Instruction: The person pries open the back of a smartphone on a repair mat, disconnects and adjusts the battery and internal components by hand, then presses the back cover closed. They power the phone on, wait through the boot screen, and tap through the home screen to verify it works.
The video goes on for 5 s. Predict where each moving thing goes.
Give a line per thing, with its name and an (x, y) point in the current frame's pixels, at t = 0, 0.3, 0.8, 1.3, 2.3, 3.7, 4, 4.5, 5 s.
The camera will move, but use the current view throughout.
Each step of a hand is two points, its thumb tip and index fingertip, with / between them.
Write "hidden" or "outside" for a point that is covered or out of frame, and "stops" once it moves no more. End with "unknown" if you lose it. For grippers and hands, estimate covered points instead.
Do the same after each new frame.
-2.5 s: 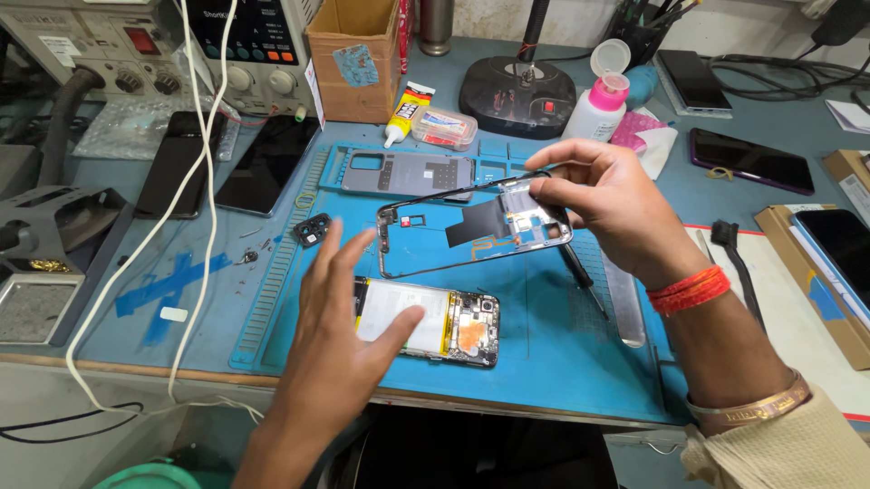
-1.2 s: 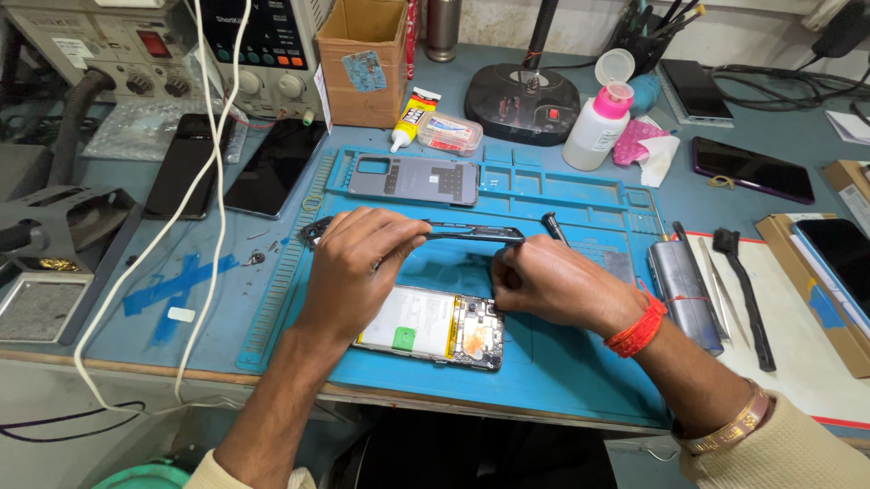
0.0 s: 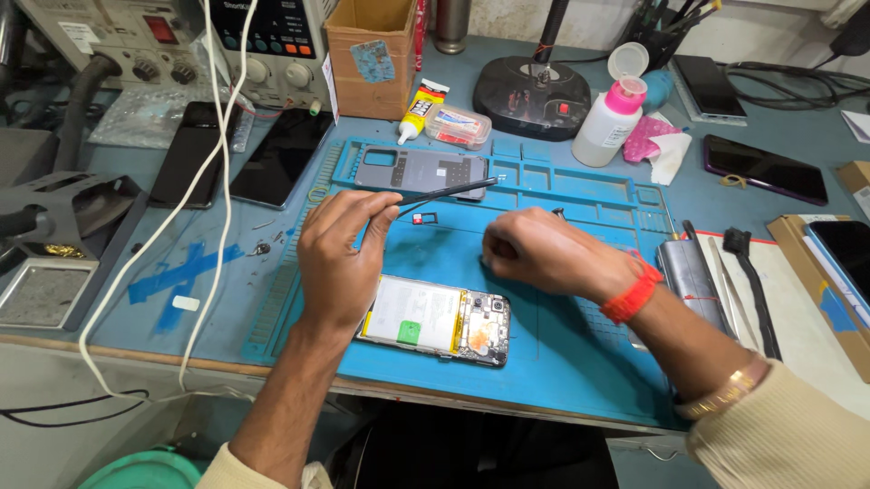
opened smartphone with exposed battery: (435, 321) (435, 321) (435, 321) (435, 321) (435, 321) (745, 473) (767, 369) (840, 439) (865, 456)
black phone mid-frame: (415, 198) (470, 235) (578, 302) (660, 357) outside outside stops
small orange flex cable: hidden (431, 320) (431, 320) (431, 320) (431, 320) hidden hidden outside outside
left hand: (399, 209)/(396, 195) (447, 242)/(445, 228) (539, 304)/(538, 290) (606, 348)/(605, 339) outside outside outside outside outside
right hand: (492, 261)/(496, 254) (532, 253)/(531, 238) (598, 468)/(605, 442) outside outside outside outside outside outside

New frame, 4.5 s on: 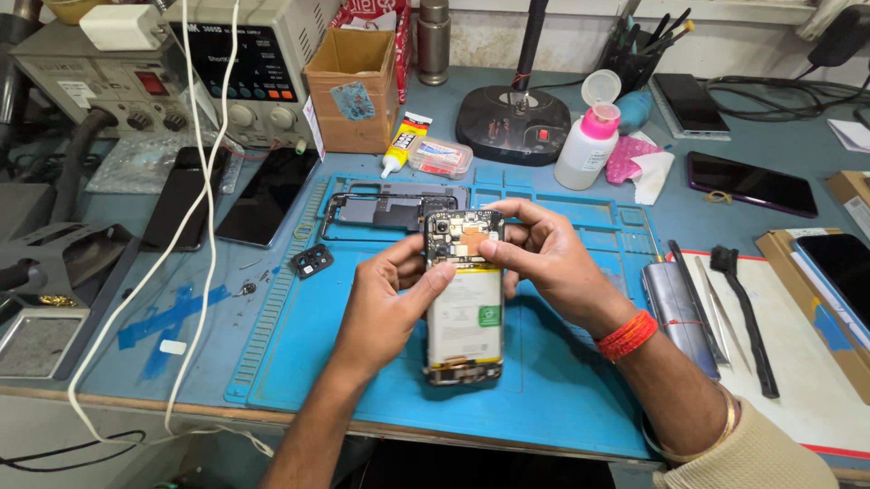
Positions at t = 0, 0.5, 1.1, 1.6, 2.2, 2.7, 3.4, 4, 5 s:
opened smartphone with exposed battery: (464, 296) (478, 306) (498, 318) (501, 321) (499, 322) (438, 292) (403, 275) (450, 277) (492, 294)
small orange flex cable: (459, 363) (479, 370) (511, 388) (516, 392) (517, 394) (494, 359) (497, 326) (540, 258) hidden
left hand: (455, 270)/(456, 235) (476, 313)/(466, 263) (503, 325)/(487, 272) (505, 327)/(489, 272) (502, 328)/(486, 273) (443, 302)/(407, 260) (412, 292)/(357, 258) (461, 295)/(414, 246) (506, 324)/(471, 247)
right hand: (487, 245)/(477, 219) (507, 243)/(492, 219) (554, 268)/(530, 258) (545, 281)/(533, 270) (533, 284)/(528, 270) (498, 395)/(494, 339) (512, 322)/(513, 311) (552, 236)/(551, 219) (537, 273)/(536, 251)

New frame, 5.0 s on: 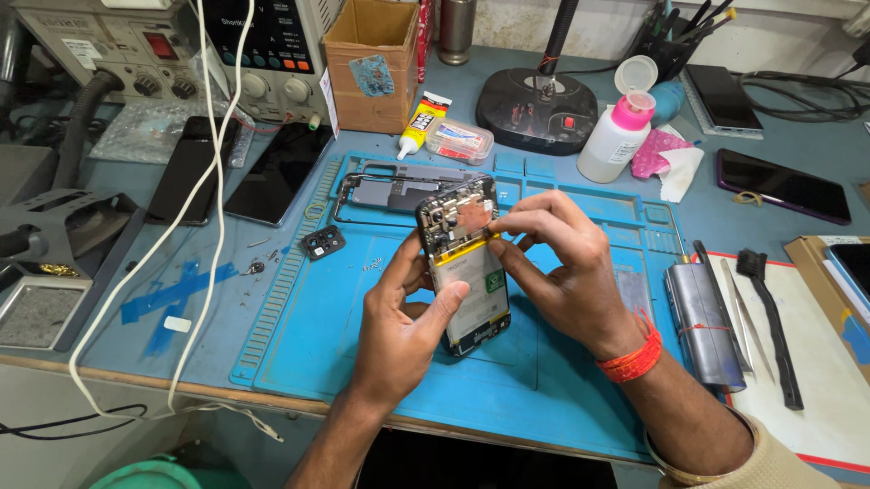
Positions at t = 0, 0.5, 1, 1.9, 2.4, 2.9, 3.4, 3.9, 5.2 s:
opened smartphone with exposed battery: (465, 266) (468, 268) (468, 270) (465, 272) (469, 275) (486, 290) stops
left hand: (465, 287)/(441, 220) (469, 292)/(446, 225) (467, 292)/(447, 231) (464, 295)/(444, 233) (466, 300)/(444, 232) (492, 332)/(471, 255) (498, 341)/(483, 263) (499, 345)/(490, 277) (482, 321)/(460, 258)
right hand: (496, 245)/(495, 225) (498, 241)/(509, 231) (502, 247)/(514, 237) (501, 249)/(508, 235) (520, 230)/(524, 217) (515, 235)/(519, 224) (519, 239)/(517, 236) (524, 242)/(518, 242) (543, 235)/(526, 207)

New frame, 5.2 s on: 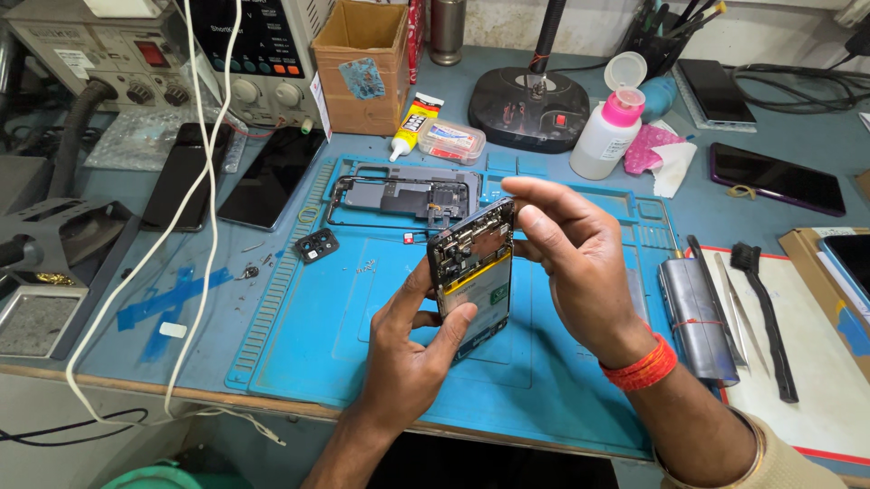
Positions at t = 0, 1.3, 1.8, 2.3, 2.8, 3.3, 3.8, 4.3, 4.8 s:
left hand: (472, 308)/(447, 244) (463, 305)/(435, 237) (432, 238)/(428, 219) (431, 223)/(423, 211) (433, 215)/(425, 206) (433, 219)/(424, 207) (434, 213)/(427, 205) (435, 215)/(425, 213) (428, 232)/(416, 190)
right hand: (530, 217)/(512, 189) (511, 229)/(502, 214) (512, 220)/(504, 208) stops

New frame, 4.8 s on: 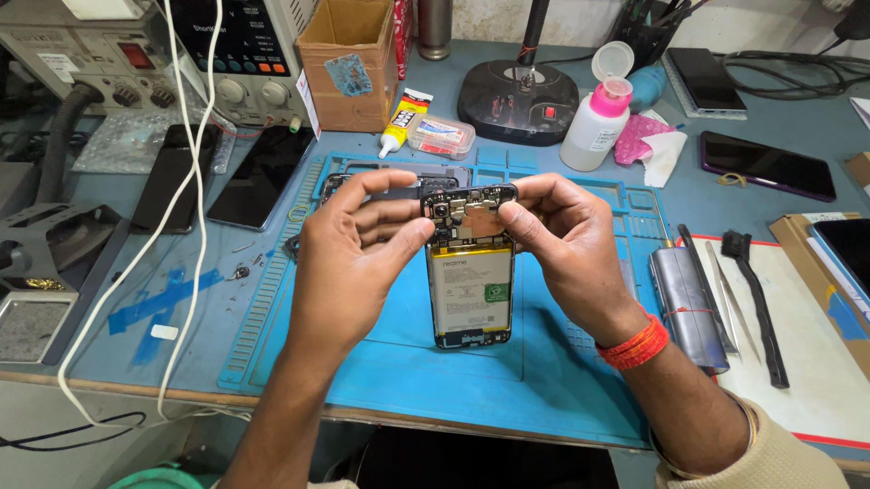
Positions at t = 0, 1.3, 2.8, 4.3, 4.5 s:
left hand: (428, 225)/(415, 184) (429, 214)/(436, 194) (451, 243)/(435, 180) stops
right hand: (507, 209)/(501, 203) (508, 209)/(502, 199) (464, 243)/(466, 221) (468, 241)/(470, 224) (472, 238)/(474, 224)

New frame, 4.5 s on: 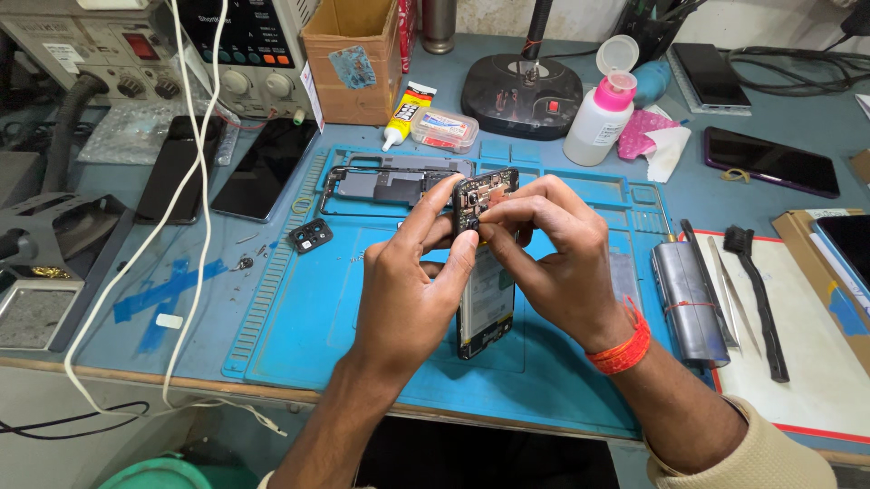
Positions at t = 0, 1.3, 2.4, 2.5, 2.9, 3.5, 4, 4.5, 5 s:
opened smartphone with exposed battery: (485, 266) (474, 291) (474, 301) (472, 302) (474, 309) (474, 317) stops
left hand: (471, 236)/(458, 169) (454, 264)/(446, 202) (457, 282)/(459, 217) (454, 282)/(456, 219) (440, 267)/(451, 225) (464, 284)/(470, 226) (463, 289)/(469, 231) (455, 285)/(458, 227) (454, 282)/(457, 228)
right hand: (486, 227)/(490, 214) (501, 237)/(541, 163) (475, 266)/(502, 216) (474, 267)/(501, 217) (470, 275)/(495, 226) (486, 264)/(497, 247) (486, 268)/(489, 257) (483, 268)/(486, 256) (479, 264)/(487, 256)

